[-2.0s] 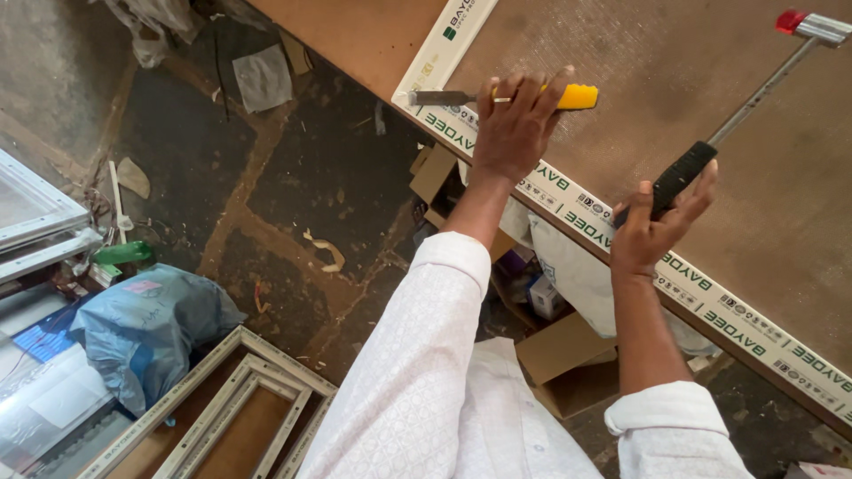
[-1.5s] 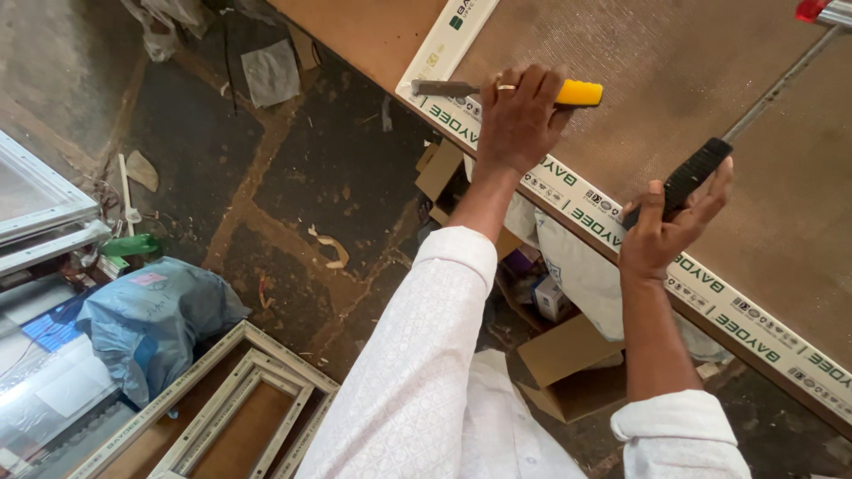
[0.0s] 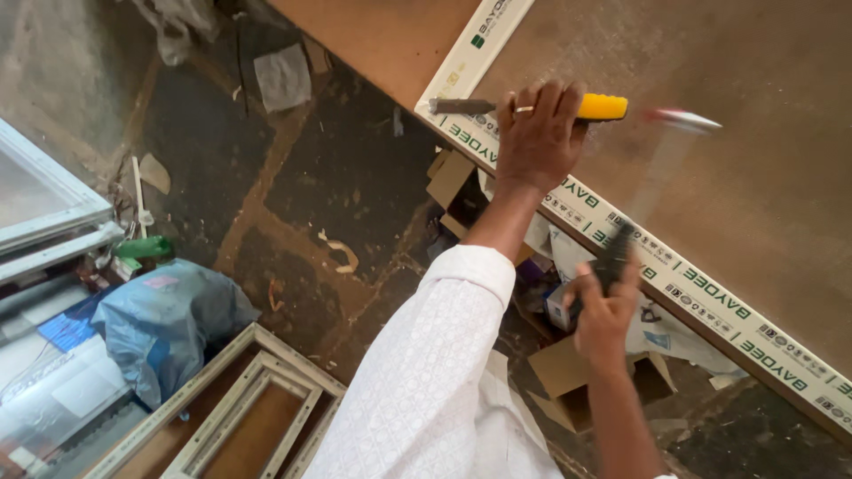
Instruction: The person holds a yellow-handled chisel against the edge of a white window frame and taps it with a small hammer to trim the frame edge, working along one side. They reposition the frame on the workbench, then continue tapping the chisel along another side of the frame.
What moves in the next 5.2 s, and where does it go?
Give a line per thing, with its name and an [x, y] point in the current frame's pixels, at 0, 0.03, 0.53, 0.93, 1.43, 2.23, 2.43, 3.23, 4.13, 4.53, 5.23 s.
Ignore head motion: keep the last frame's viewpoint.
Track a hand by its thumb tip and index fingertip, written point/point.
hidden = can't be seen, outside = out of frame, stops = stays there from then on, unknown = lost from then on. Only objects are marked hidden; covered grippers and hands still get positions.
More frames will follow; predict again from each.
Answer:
yellow-handled chisel: [532, 106] [533, 106] [534, 109] [536, 106] [533, 104] [517, 100] [530, 104] [534, 105] [532, 119] [528, 120] [519, 120]
small red-tipped hammer: [643, 197] [627, 201] [686, 212] [679, 214] [672, 222] [658, 204] [648, 208] [657, 229] [647, 222] [658, 231] [611, 211]
left hand: [582, 121]/[580, 86] [583, 122]/[581, 87] [587, 124]/[584, 88] [588, 123]/[591, 85] [584, 121]/[581, 83] [565, 112]/[563, 77] [573, 117]/[581, 81] [554, 113]/[580, 82] [549, 126]/[568, 99] [545, 130]/[562, 101] [536, 131]/[553, 102]
right hand: [583, 268]/[620, 236] [574, 270]/[608, 234] [611, 262]/[660, 237] [605, 264]/[657, 242] [602, 278]/[651, 250] [593, 266]/[638, 235] [592, 271]/[635, 240] [600, 291]/[645, 260] [599, 281]/[640, 248] [599, 284]/[646, 255] [571, 274]/[607, 238]

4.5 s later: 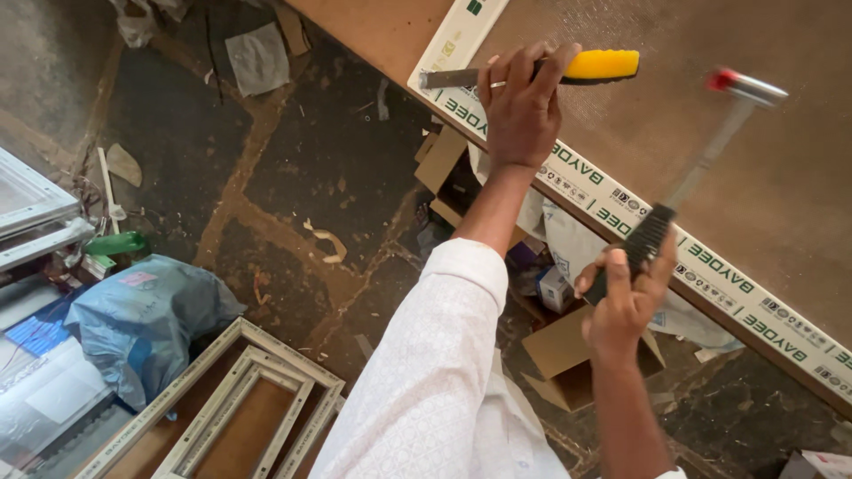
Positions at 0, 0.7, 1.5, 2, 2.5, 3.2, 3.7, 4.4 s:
yellow-handled chisel: [532, 71] [522, 72] [514, 70] [509, 69] [503, 68] [493, 64] [507, 56] [299, 331]
small red-tipped hammer: [683, 189] [628, 171] [668, 174] [624, 169] [609, 169] [651, 177] [601, 308] hidden
left hand: [551, 82]/[573, 44] [540, 85]/[561, 47] [531, 83]/[549, 43] [527, 83]/[544, 44] [524, 82]/[542, 44] [514, 73]/[531, 39] [517, 71]/[534, 47] [320, 329]/[302, 301]
right hand: [618, 253]/[668, 218] [585, 244]/[623, 201] [603, 235]/[657, 205] [581, 239]/[622, 198] [570, 238]/[610, 195] [582, 240]/[632, 205] [568, 360]/[603, 334] [598, 375]/[620, 347]

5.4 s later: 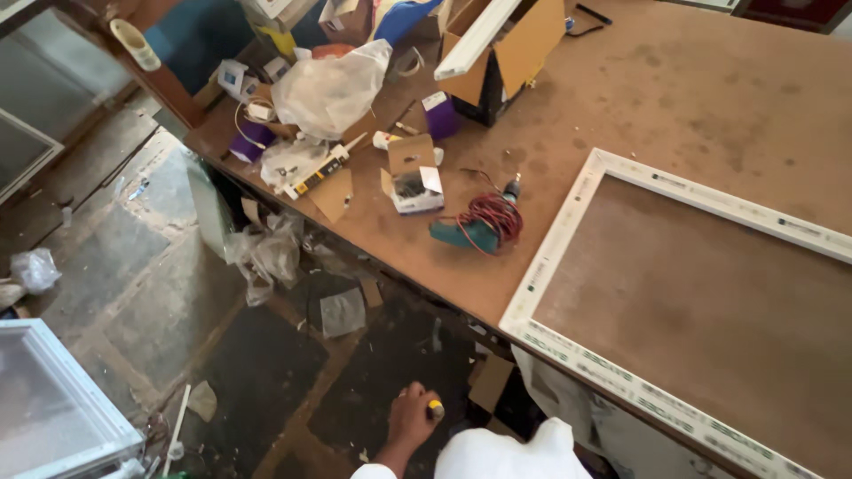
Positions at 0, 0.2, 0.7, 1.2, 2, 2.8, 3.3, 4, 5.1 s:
yellow-handled chisel: [434, 407] [443, 351] [482, 256] [506, 243] [521, 236] stops
small red-tipped hammer: hidden hidden outside outside outside [576, 259] [543, 241] [547, 247] [547, 247]
white window frame with mesh: [719, 313] [719, 313] [719, 313] [719, 313] [719, 313] [719, 313] [719, 313] [827, 298] outside
left hand: [441, 412]/[440, 399] [457, 377]/[455, 362] [454, 293]/[465, 273] [477, 259]/[469, 266] [544, 314]/[522, 325] [569, 333]/[562, 328] [498, 292]/[505, 266] [533, 313]/[512, 308] outside
right hand: [590, 460]/[604, 449] [580, 430]/[596, 422] outside outside outside [541, 395]/[569, 363] [577, 457]/[587, 448] [637, 471]/[646, 462] outside

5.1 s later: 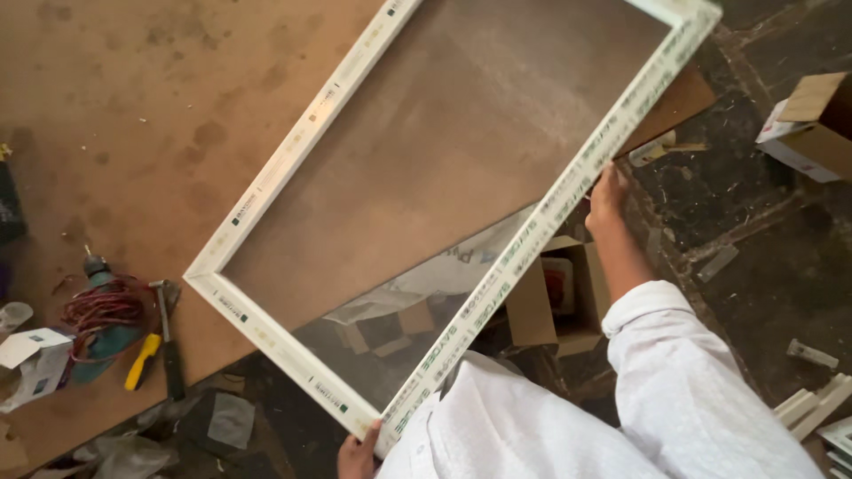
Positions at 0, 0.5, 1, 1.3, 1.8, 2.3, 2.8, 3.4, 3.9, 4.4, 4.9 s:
yellow-handled chisel: [154, 339] [154, 339] [154, 339] [154, 339] [154, 339] [184, 320] [167, 314] [123, 336] stops
small red-tipped hammer: [168, 339] [168, 339] [168, 339] [168, 339] [168, 339] [196, 316] [175, 302] [222, 302] [325, 373] [253, 468] [268, 458]
white window frame with mesh: [453, 173] [437, 194] [407, 209] [411, 212] [432, 202] [387, 165] stops
left hand: [380, 409]/[379, 417] [425, 351]/[423, 363] [321, 259]/[277, 230] [331, 247]/[285, 215] [252, 307]/[234, 295] [243, 338]/[213, 337] [232, 299]/[205, 302] [281, 285]/[281, 284] [190, 393]/[193, 361] [204, 414]/[185, 390] [206, 416]/[193, 376]
right hand: [610, 150]/[593, 148] [471, 314]/[466, 321] [485, 330]/[487, 335] [495, 323]/[498, 333] [502, 326]/[534, 322] [386, 329]/[389, 312] [389, 334]/[389, 325] [403, 346]/[398, 321] [392, 388]/[385, 370] [395, 402]/[389, 386] [404, 389]/[397, 375]

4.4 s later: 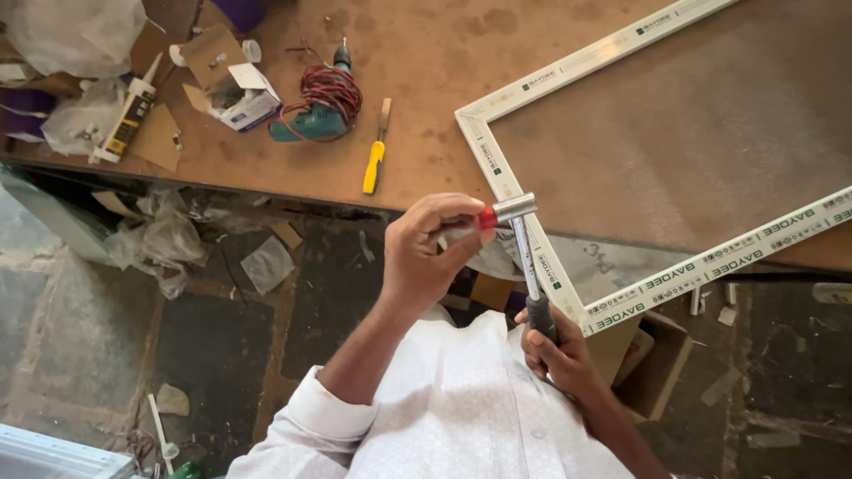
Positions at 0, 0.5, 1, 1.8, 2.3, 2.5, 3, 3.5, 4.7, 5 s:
yellow-handled chisel: [378, 146] [378, 146] [378, 146] [380, 143] [397, 161] [398, 166] [469, 209] [483, 191] [561, 153] [562, 152]
small red-tipped hammer: [532, 286] [545, 287] [562, 266] [566, 220] [537, 274] [538, 323] [548, 344] [590, 322] [613, 260] [614, 258]
left hand: [486, 232]/[478, 207] [500, 233]/[491, 202] [509, 208]/[508, 201] [394, 194]/[399, 173] [396, 204]/[409, 199] [400, 204]/[416, 207] [486, 239]/[525, 231] [501, 224]/[524, 210] [563, 179]/[587, 164] [560, 178]/[587, 162]
right hand: [533, 333]/[522, 321] [541, 330]/[529, 318] [555, 314]/[544, 302] [537, 257]/[544, 260] [513, 310]/[511, 319] [510, 349]/[503, 358] [520, 367]/[517, 375] [547, 349]/[552, 350] [577, 303]/[587, 303] [578, 302]/[587, 302]

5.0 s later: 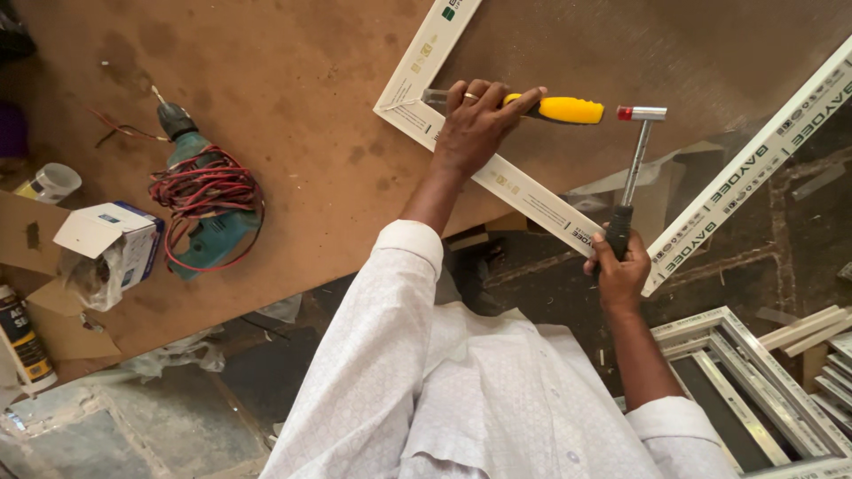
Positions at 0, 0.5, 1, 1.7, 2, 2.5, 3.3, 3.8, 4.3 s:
yellow-handled chisel: [514, 104] [509, 97] [501, 96] [495, 94] [495, 88] [493, 86] stops
small red-tipped hammer: [627, 196] [622, 197] [633, 204] [594, 188] [614, 187] [604, 186] [612, 185] [602, 185] [582, 188]
left hand: [518, 113]/[544, 84] [506, 109]/[530, 72] [502, 116]/[493, 79] [495, 111]/[485, 73] [491, 107]/[487, 68] [489, 104]/[482, 68] [491, 107]/[483, 68] [491, 107]/[480, 74] [490, 107]/[476, 74]
right hand: [596, 234]/[604, 225] [591, 237]/[597, 227] [594, 242]/[589, 236] [565, 230]/[562, 233] [572, 227]/[568, 228] [570, 228]/[569, 228] [569, 229]/[566, 230] [562, 230]/[558, 230] [562, 229]/[556, 228]

